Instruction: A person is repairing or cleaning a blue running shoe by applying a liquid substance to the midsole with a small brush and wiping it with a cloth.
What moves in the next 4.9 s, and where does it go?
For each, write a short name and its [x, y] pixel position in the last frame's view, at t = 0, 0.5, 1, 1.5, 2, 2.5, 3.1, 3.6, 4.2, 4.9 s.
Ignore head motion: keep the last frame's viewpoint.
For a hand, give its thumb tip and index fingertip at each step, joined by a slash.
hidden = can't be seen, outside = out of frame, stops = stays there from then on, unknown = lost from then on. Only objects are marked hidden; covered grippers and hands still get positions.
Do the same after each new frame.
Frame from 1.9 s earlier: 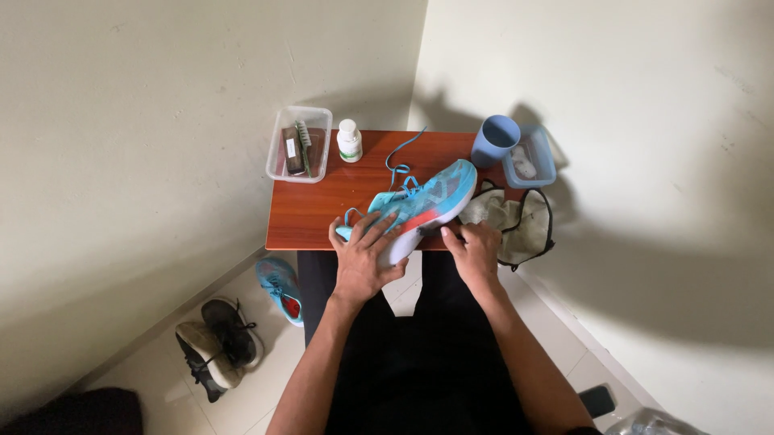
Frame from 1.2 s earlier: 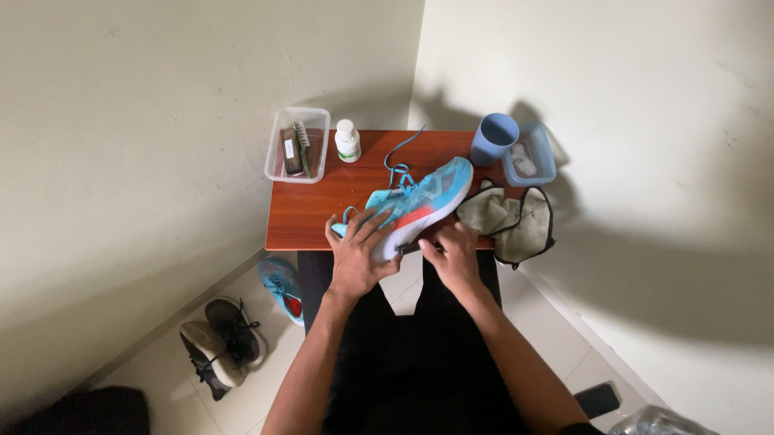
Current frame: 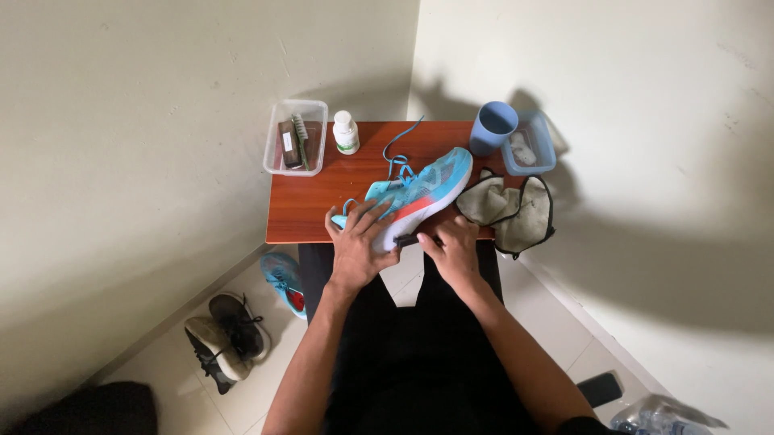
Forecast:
small black long-handled brush: [438, 237] [451, 226] [458, 215] [445, 215] [454, 211] [464, 219] [445, 235] [438, 231] [467, 207] [459, 216]
right hand: [417, 237]/[439, 247] [432, 224]/[449, 239] [435, 217]/[457, 230] [417, 216]/[448, 221] [428, 210]/[455, 217] [440, 217]/[461, 231] [424, 227]/[442, 245] [415, 232]/[441, 240] [442, 204]/[471, 217] [431, 217]/[457, 226]

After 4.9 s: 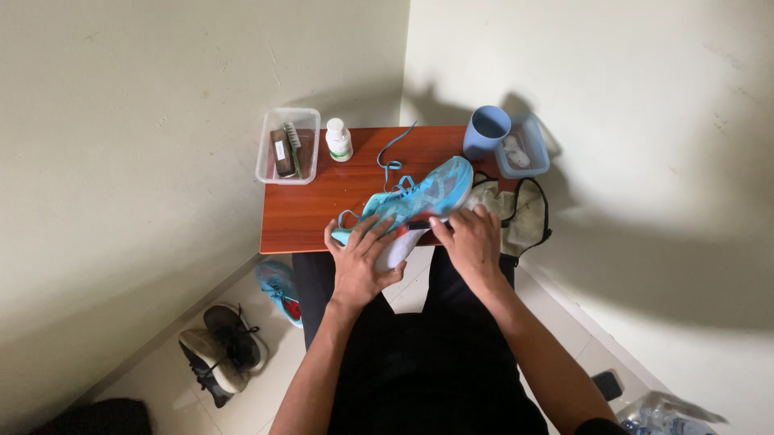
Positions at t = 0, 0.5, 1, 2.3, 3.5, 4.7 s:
small black long-handled brush: [455, 221] [466, 224] [457, 229] [412, 266] stops
left hand: [407, 258]/[398, 233] [406, 257]/[397, 233] [396, 252]/[386, 222] stops
right hand: [426, 222]/[452, 231] [439, 220]/[464, 235] [436, 223]/[457, 239] [418, 248]/[406, 273] stops

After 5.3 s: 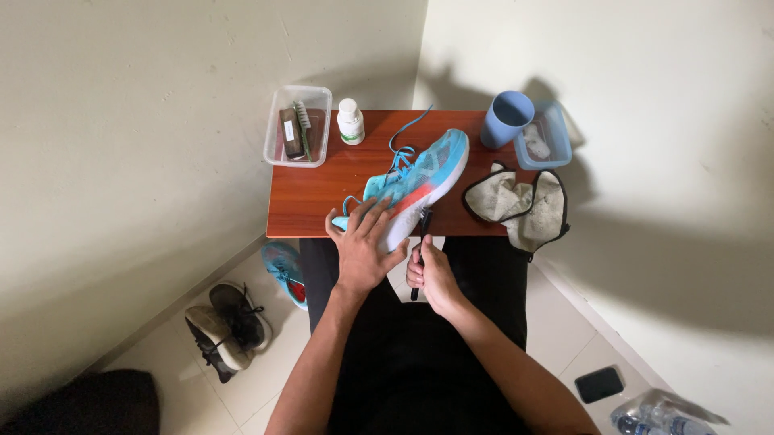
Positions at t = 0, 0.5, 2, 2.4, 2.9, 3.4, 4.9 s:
small black long-handled brush: [421, 254] [420, 256] [433, 226] [422, 251] [425, 253] [421, 257] [456, 229]
right hand: [430, 234]/[414, 260] [430, 234]/[415, 261] [445, 206]/[426, 231] [434, 233]/[415, 258] [436, 231]/[419, 259] [431, 233]/[418, 263] [435, 223]/[455, 236]

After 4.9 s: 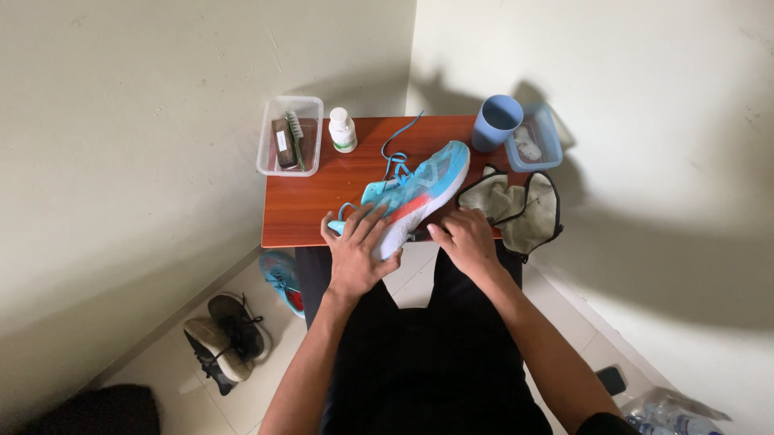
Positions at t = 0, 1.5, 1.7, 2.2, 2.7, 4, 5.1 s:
small black long-handled brush: [450, 232] [478, 189] [459, 194] [461, 197] [456, 202] [472, 176] [461, 188]
right hand: [428, 226]/[449, 238] [442, 195]/[465, 198] [425, 203]/[446, 204] [425, 207]/[447, 207] [419, 207]/[437, 215] [433, 203]/[461, 192] [427, 218]/[451, 205]

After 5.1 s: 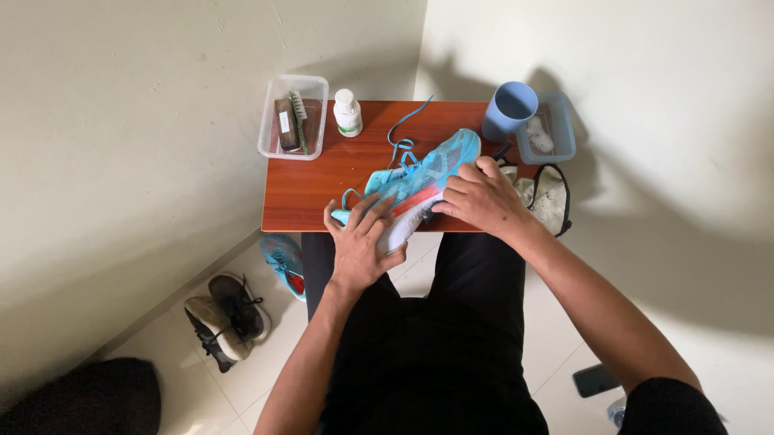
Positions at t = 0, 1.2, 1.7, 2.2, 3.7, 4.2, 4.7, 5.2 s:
small black long-handled brush: [469, 180] [475, 212] [473, 215] [468, 199] [477, 190] [478, 180] [472, 178] [471, 213]
right hand: [432, 210]/[458, 197] [444, 203]/[464, 219] [430, 211]/[458, 226] [427, 202]/[452, 210] [436, 206]/[463, 204] [438, 210]/[466, 201] [435, 211]/[461, 200] [436, 205]/[457, 220]

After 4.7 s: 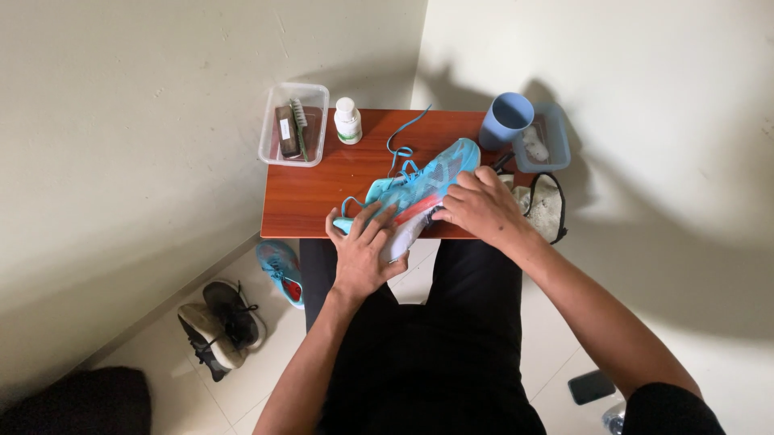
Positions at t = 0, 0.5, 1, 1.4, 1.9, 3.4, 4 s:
small black long-handled brush: [470, 185] [469, 220] [487, 213] [472, 200] [461, 196] [471, 186] [464, 191]
right hand: [434, 217]/[459, 207] [435, 212]/[456, 226] [442, 207]/[474, 224] [430, 209]/[454, 210] [420, 208]/[445, 211] [429, 201]/[453, 201] [423, 204]/[447, 208]

